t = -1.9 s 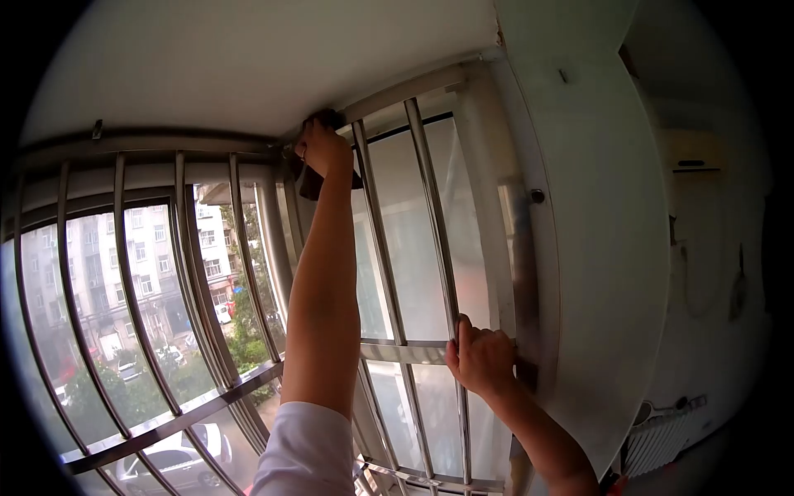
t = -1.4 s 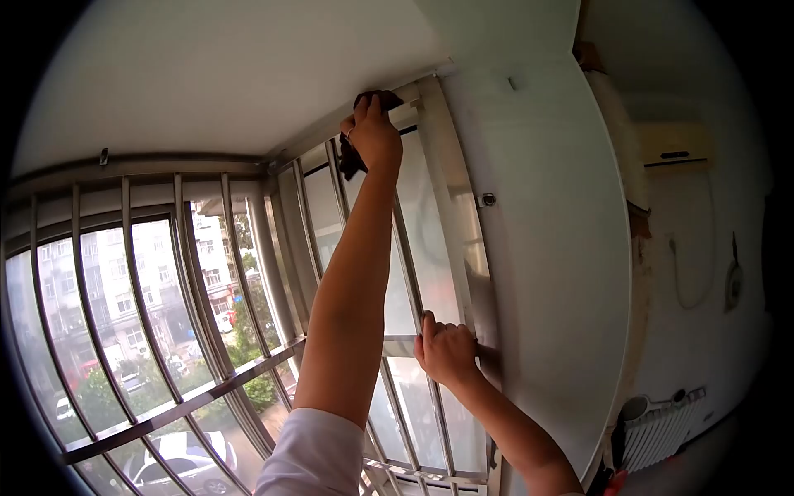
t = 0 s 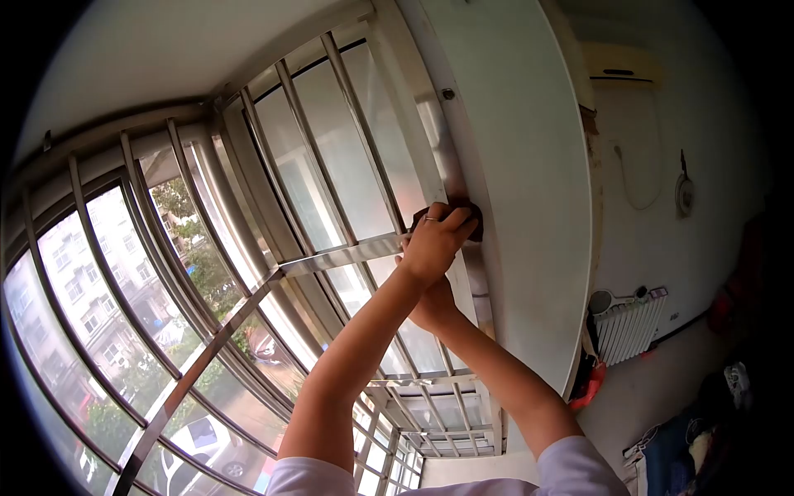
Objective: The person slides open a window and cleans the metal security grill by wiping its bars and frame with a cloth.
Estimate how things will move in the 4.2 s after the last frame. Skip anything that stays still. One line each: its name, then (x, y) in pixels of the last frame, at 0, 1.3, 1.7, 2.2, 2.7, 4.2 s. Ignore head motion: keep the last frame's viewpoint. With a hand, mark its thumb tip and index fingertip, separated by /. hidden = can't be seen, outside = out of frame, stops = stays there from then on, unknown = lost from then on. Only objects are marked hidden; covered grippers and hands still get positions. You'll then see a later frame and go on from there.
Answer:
dark brown cloth: (454, 218) (193, 292) (73, 167) (132, 129) (165, 121) hidden
left hand: (453, 239)/(474, 221) (163, 294)/(164, 279) (100, 155)/(100, 134) (158, 127)/(159, 108) (185, 131)/(192, 113) unknown
right hand: (395, 282)/(401, 246) (320, 234)/(305, 212) (327, 208)/(332, 183) (329, 210)/(332, 182) stops

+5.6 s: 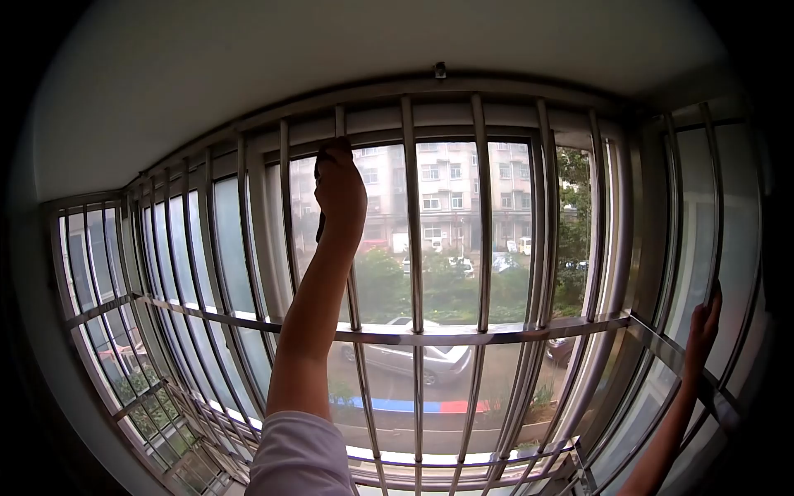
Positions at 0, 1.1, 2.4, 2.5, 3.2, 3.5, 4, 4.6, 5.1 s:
dark brown cloth: (326, 174) (275, 141) (491, 128) (497, 166) (525, 125) (545, 117) (547, 135) (582, 143) (628, 182)
left hand: (345, 169)/(326, 152) (286, 125)/(274, 129) (484, 142)/(487, 114) (489, 180)/(496, 150) (524, 121)/(524, 109) (562, 109)/(569, 97) (558, 140)/(556, 131) (585, 138)/(585, 122) (628, 178)/(625, 156)

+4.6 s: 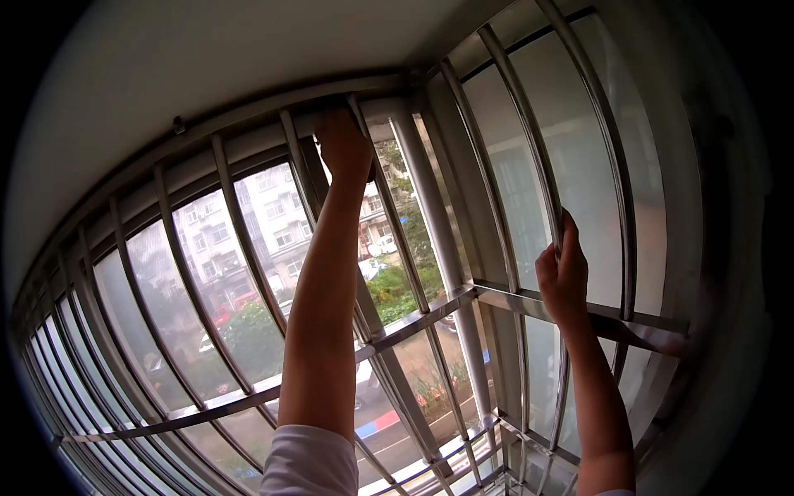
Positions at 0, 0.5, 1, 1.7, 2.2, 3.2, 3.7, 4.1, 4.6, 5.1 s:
dark brown cloth: (345, 136) (419, 153) (454, 266) (465, 273) (306, 185) (360, 324) (371, 322) (358, 333) (364, 326) (303, 358)
left hand: (347, 129)/(344, 113) (417, 150)/(409, 129) (457, 275)/(451, 268) (455, 286)/(453, 257) (327, 196)/(287, 183) (356, 348)/(332, 325) (311, 356)/(294, 358) (299, 356)/(292, 353) (300, 360)/(291, 353) (244, 364)/(226, 360)
right hand: (552, 252)/(564, 211) (552, 250)/(564, 209) (549, 248)/(564, 209) (551, 252)/(562, 209) (423, 305)/(423, 273) (359, 319)/(365, 298) (370, 283)/(363, 305) (337, 295)/(349, 324) (355, 331)/(369, 313) (305, 344)/(302, 331)

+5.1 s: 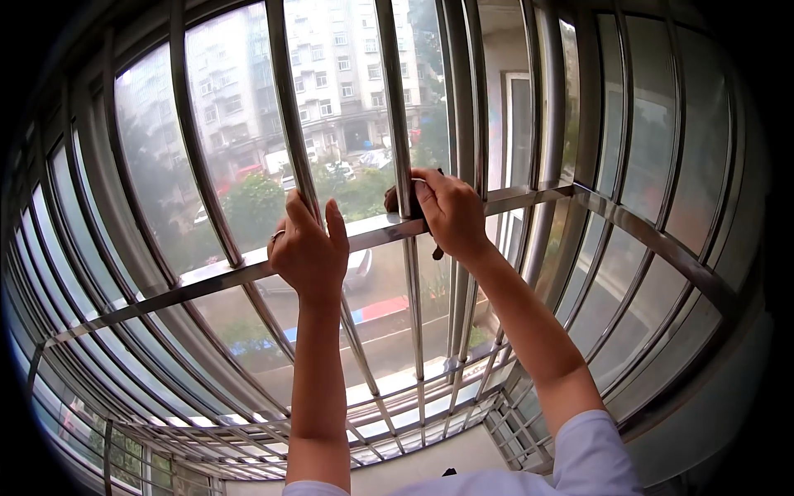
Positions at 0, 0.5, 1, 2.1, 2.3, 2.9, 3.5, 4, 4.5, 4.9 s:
dark brown cloth: (412, 202) (393, 217) (421, 205) (515, 183) (521, 202) (512, 194) (513, 197) (538, 199) stops
left hand: (328, 200)/(297, 192) (317, 209)/(298, 190) (319, 213)/(297, 193) (319, 218)/(295, 190) stops
right hand: (421, 184)/(418, 168) (383, 164)/(392, 182) (420, 221)/(420, 210) (527, 166)/(524, 156) (520, 181)/(515, 177) (520, 180)/(515, 176) (527, 195)/(518, 185) (542, 198)/(537, 189) (541, 147)/(538, 176) (529, 181)/(543, 174)

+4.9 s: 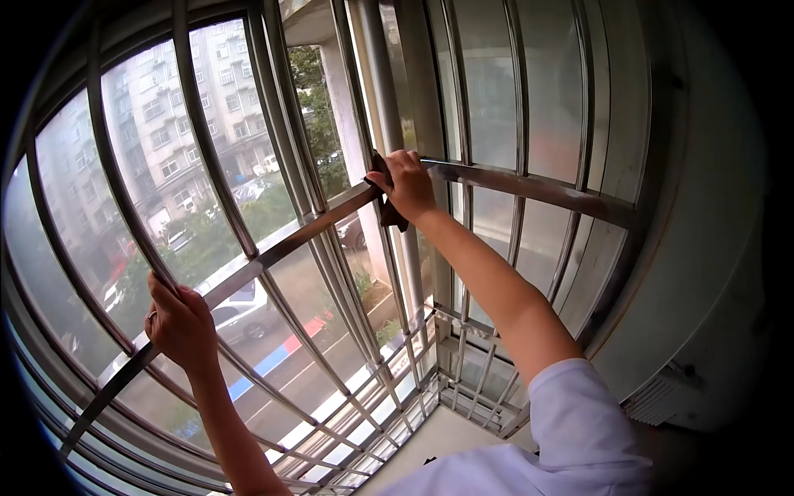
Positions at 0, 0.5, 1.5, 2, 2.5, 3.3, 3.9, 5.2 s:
dark brown cloth: (388, 188) (515, 196) (462, 286) (154, 336) (158, 350) (153, 386) (145, 352) (99, 435)
left hand: (177, 288)/(151, 269) (176, 287)/(151, 269) (181, 289)/(153, 269) (122, 371)/(107, 368) (108, 387)/(95, 378) (79, 387)/(85, 392) (80, 391)/(86, 391) (137, 473)/(95, 430)
right hand: (368, 175)/(383, 163) (516, 198)/(507, 178) (469, 270)/(458, 257) (172, 332)/(144, 315) (139, 345)/(135, 340) (121, 354)/(126, 355) (128, 315)/(121, 304) (88, 419)/(87, 413)

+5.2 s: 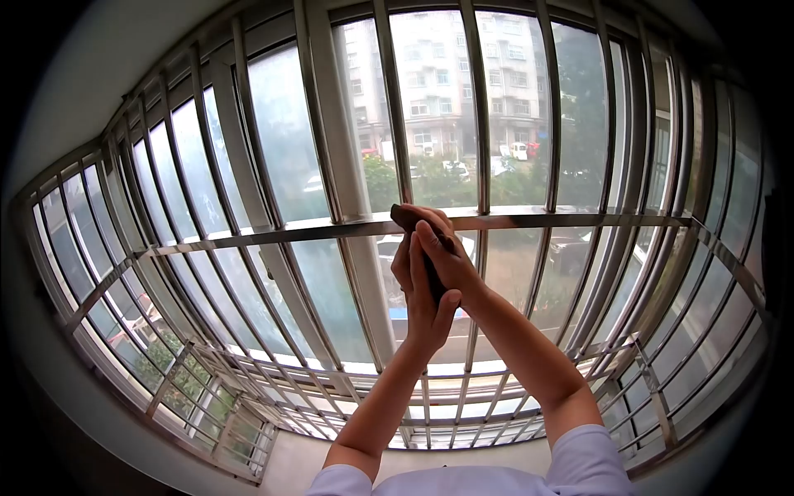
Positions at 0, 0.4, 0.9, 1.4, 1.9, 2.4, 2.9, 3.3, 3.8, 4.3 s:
dark brown cloth: (419, 242) (391, 170) (378, 27) (300, 20) (342, 195) (355, 228) (394, 222) (391, 213) (391, 208) (297, 220)
left hand: (455, 290)/(415, 235) (418, 184)/(378, 161) (395, 40)/(370, 5) (317, 34)/(303, 2) (350, 211)/(367, 187) (363, 205)/(356, 209) (390, 197)/(388, 190) (400, 167)/(415, 184) (420, 225)/(404, 199) (290, 218)/(276, 207)
right hand: (419, 224)/(402, 221) (469, 183)/(494, 148) (471, 191)/(490, 163) stops

